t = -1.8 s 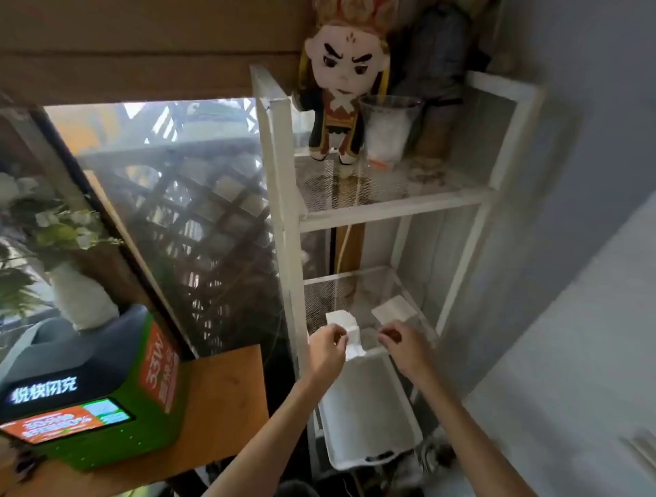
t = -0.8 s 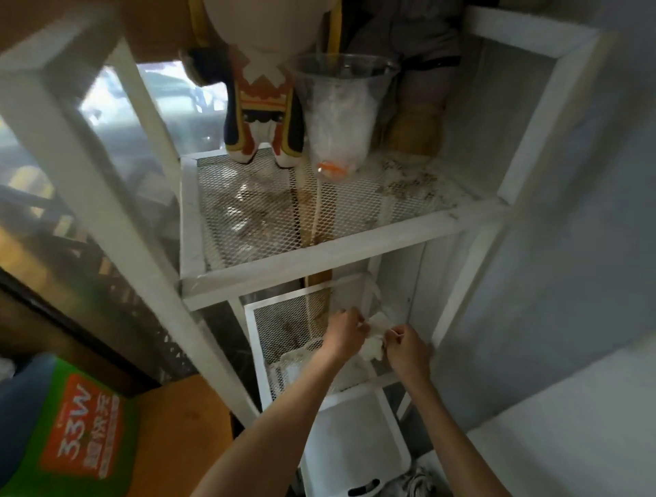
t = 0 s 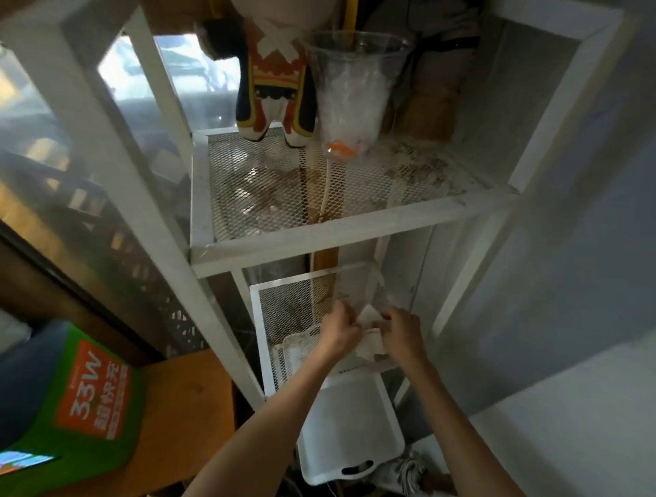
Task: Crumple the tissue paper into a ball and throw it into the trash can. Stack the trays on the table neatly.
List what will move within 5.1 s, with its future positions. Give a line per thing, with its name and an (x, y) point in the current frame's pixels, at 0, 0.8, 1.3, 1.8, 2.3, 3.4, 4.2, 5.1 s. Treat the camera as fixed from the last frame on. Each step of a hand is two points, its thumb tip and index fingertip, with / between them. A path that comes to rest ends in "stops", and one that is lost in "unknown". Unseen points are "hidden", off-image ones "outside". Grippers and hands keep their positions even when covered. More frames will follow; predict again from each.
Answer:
white crumpled tissue paper: (369, 346) outside outside outside outside hidden hidden hidden
white folded tissue paper: (369, 318) outside outside outside outside hidden hidden hidden
left hand: (356, 325)/(353, 315) outside outside outside outside unknown
right hand: (379, 323)/(378, 319) outside outside outside outside unknown

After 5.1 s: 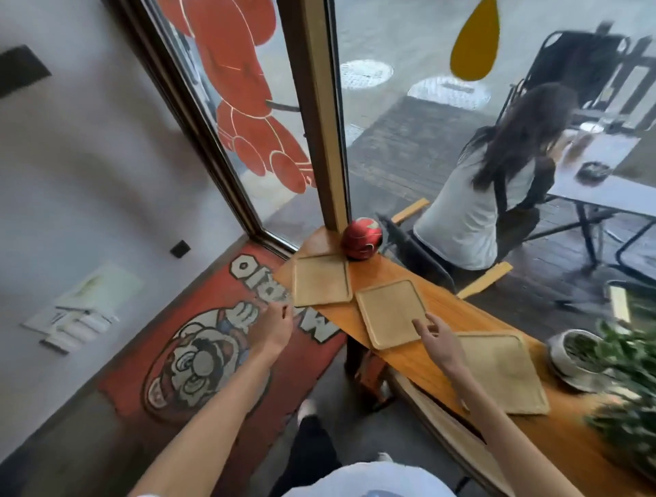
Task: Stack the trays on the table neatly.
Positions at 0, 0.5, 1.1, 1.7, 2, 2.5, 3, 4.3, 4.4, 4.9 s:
square wooden tray: (322, 280) (318, 275) (306, 286) (323, 289) (380, 297) (392, 306) (390, 300) (400, 301) stops
left hand: (289, 304)/(290, 320) (289, 268)/(288, 275) (281, 282)/(279, 278) (299, 294)/(295, 286) (353, 292)/(350, 297) (366, 312)/(362, 315) (364, 311)/(361, 315) (405, 304)/(416, 284) (443, 311)/(455, 310) (470, 326)/(478, 319)
right hand: (411, 317)/(423, 316) (337, 261)/(349, 266) (327, 283)/(334, 277) (352, 281)/(357, 276) (411, 290)/(414, 287) (426, 300)/(426, 298) (425, 295)/(425, 294) (490, 371)/(493, 375) (512, 397)/(521, 408) (513, 397)/(519, 404)

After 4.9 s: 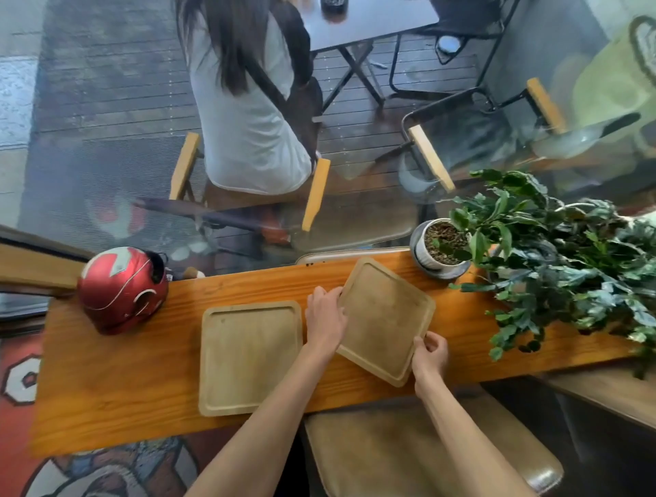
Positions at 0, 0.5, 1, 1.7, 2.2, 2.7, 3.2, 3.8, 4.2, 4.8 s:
square wooden tray: (250, 357) (250, 357) hidden hidden hidden hidden (241, 310) (252, 352) (250, 346) (247, 360)
square wooden tray: hidden hidden hidden hidden hidden hidden (252, 301) (262, 338) (260, 331) (258, 342)
square wooden tray: (382, 321) (267, 326) (253, 361) (259, 355) (260, 348) (266, 345) (259, 347) (268, 359) (266, 351) (265, 364)
left hand: (340, 304)/(342, 285) (203, 339)/(201, 309) (201, 396)/(190, 365) (209, 371)/(196, 354) (212, 360)/(200, 345) (225, 343)/(194, 332) (199, 363)/(182, 334) (205, 367)/(199, 338) (211, 367)/(199, 330) (208, 387)/(183, 326)
right hand: (419, 338)/(426, 335) (307, 326)/(313, 319) (294, 356)/(298, 344) (301, 348)/(305, 338) (301, 341)/(307, 332) (280, 357)/(309, 337) (278, 364)/(285, 325) (290, 362)/(297, 329) (283, 360)/(297, 323) (275, 371)/(305, 316)

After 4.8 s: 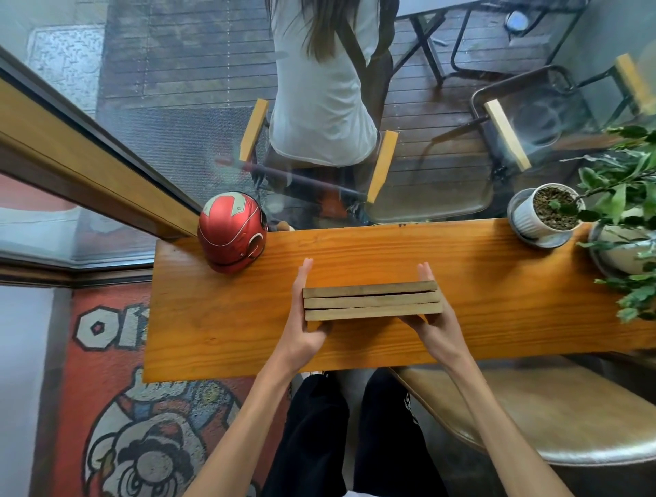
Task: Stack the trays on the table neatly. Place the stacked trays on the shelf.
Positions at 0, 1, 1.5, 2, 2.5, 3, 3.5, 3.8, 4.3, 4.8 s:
square wooden tray: (372, 300) (364, 236) hidden hidden hidden hidden hidden hidden hidden hidden
square wooden tray: (371, 289) (363, 231) hidden hidden hidden hidden hidden hidden hidden hidden
square wooden tray: (373, 312) (364, 287) (364, 307) (366, 312) (461, 325) outside outside outside hidden hidden
left hand: (329, 325)/(310, 264) (323, 279)/(313, 260) (325, 280)/(313, 281) (328, 290)/(313, 288) (428, 296)/(403, 256) outside outside unknown
right hand: (394, 315)/(421, 266) (405, 285)/(404, 258) (402, 279)/(398, 285) (403, 289)/(406, 288) (541, 319)/(514, 312) outside unknown

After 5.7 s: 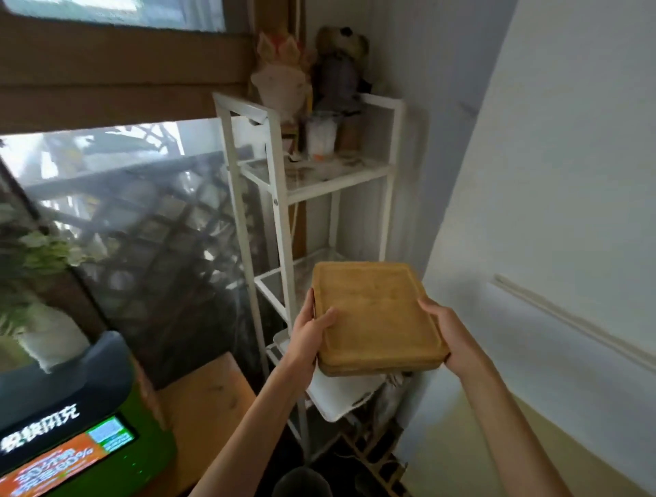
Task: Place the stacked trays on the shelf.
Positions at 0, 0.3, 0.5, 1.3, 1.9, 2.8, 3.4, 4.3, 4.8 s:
square wooden tray: (377, 316) (371, 288) (359, 283) (306, 268) (302, 273) stops
left hand: (338, 307)/(316, 284) (341, 291)/(322, 270) (332, 291)/(313, 273) (289, 267)/(279, 267) (283, 271)/(268, 274) (301, 287)/(272, 292) (302, 288)/(275, 292) (310, 292)/(275, 294) (311, 300)/(275, 293)
right hand: (417, 297)/(402, 302) (401, 263)/(390, 273) (385, 256)/(376, 266) (328, 247)/(324, 260) (324, 248)/(318, 267) (331, 290)/(330, 267) (329, 294)/(329, 270) (329, 294)/(329, 271) (327, 285)/(328, 270)

